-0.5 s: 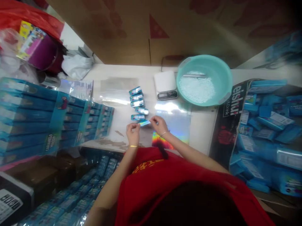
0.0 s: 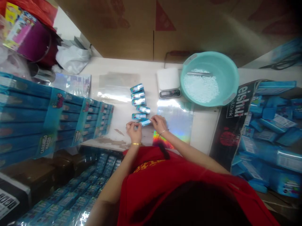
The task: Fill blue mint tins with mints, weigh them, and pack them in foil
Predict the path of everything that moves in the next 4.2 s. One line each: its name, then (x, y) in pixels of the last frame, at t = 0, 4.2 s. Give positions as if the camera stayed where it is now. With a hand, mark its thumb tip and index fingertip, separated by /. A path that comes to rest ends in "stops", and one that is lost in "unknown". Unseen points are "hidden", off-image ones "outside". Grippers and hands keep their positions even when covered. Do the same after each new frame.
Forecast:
right hand: (151, 119)/(151, 121) (171, 160)/(171, 150)

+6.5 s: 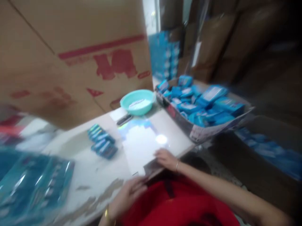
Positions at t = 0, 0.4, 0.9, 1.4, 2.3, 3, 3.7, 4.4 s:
blue folding carton with white inside: (143, 148) (141, 154) (140, 152) (141, 154) (145, 155) (147, 152) (144, 149) (143, 149)
left hand: (142, 179)/(142, 174) (146, 172)/(146, 172) (149, 174)/(146, 169) (151, 182)/(150, 176) (144, 180)/(145, 184) (147, 173)/(149, 172) (150, 168)/(149, 167) (144, 168)/(138, 161)
right hand: (155, 163)/(154, 164) (155, 165)/(156, 166) (154, 172)/(152, 163) (157, 175)/(155, 166) (165, 166)/(163, 167) (161, 170)/(158, 170) (161, 172)/(153, 168) (156, 171)/(149, 166)

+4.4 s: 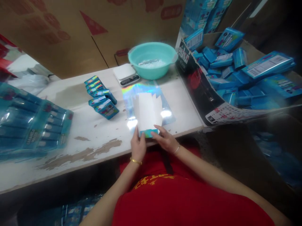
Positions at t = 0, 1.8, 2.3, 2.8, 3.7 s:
blue folding carton with white inside: (149, 113) (150, 91) (155, 88) (140, 118) (150, 116)
left hand: (145, 132)/(139, 124) (155, 136)/(141, 126) unknown
right hand: (157, 137)/(154, 132) (154, 130)/(157, 132) (153, 129)/(155, 131) (171, 119)/(172, 108) (160, 128)/(159, 121)

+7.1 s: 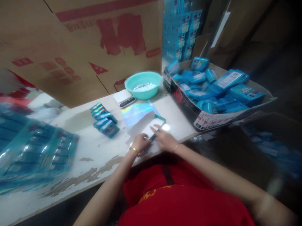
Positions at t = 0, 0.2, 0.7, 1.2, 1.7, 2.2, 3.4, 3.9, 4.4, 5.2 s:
blue folding carton with white inside: (148, 129) (148, 130) (145, 134) (145, 135) (143, 135) (145, 137) (140, 132) (140, 132) (142, 130) (134, 117)
left hand: (151, 141)/(148, 138) (149, 145)/(147, 134) (146, 158)/(147, 150) (149, 157)/(150, 149) (155, 165)/(148, 144) (135, 154)/(139, 153) (141, 154)/(127, 140) (142, 145)/(136, 140) (142, 144)/(135, 137) (142, 141)/(127, 134)
right hand: (156, 138)/(151, 125) (150, 152)/(147, 140) (148, 156)/(151, 144) (154, 155)/(155, 148) (149, 148)/(151, 147) (160, 161)/(150, 148) (150, 142)/(149, 134) (149, 150)/(147, 142) (150, 148)/(146, 144) (145, 136)/(148, 135)

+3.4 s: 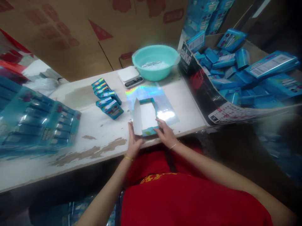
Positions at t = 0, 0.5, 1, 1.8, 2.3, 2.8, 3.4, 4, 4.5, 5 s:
blue folding carton with white inside: (146, 117) (147, 116) (148, 115) (143, 98) (146, 102) (146, 103) (148, 124) (149, 126) (143, 132) (147, 131)
left hand: (145, 140)/(131, 123) (147, 131)/(141, 124) (147, 130)/(140, 122) (150, 127)/(134, 118) (154, 132)/(139, 124) (159, 135)/(142, 125) (136, 134)/(136, 136) (143, 139)/(138, 142) (150, 146)/(152, 140) (142, 149)/(143, 150)
right hand: (156, 129)/(156, 120) (154, 137)/(152, 128) (155, 135)/(151, 130) (155, 123)/(157, 122) (157, 127)/(157, 121) (156, 125)/(158, 117) (169, 123)/(162, 110) (163, 113)/(162, 103) (164, 123)/(168, 113) (166, 140)/(158, 137)

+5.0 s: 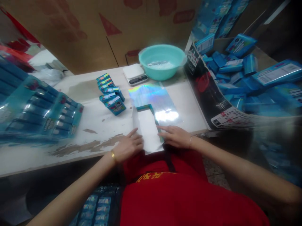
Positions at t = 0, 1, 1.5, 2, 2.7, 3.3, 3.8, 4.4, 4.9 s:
blue folding carton with white inside: (148, 129) (147, 120) (147, 120) (146, 119) (148, 121) (157, 111) (144, 103) (140, 106) (145, 128)
left hand: (142, 146)/(143, 147) (147, 140)/(146, 143) (139, 137)/(123, 124) (145, 134)/(138, 123) (147, 135)/(142, 126) (148, 136)/(137, 123) (144, 133)/(128, 123) (154, 138)/(135, 127) (136, 134)/(136, 136)
right hand: (166, 140)/(159, 136) (162, 142)/(156, 138) (158, 138)/(157, 140) (152, 140)/(150, 134) (150, 146)/(163, 123) (153, 135)/(154, 128) (150, 131)/(152, 121) (157, 125)/(154, 112) (162, 120)/(155, 109)

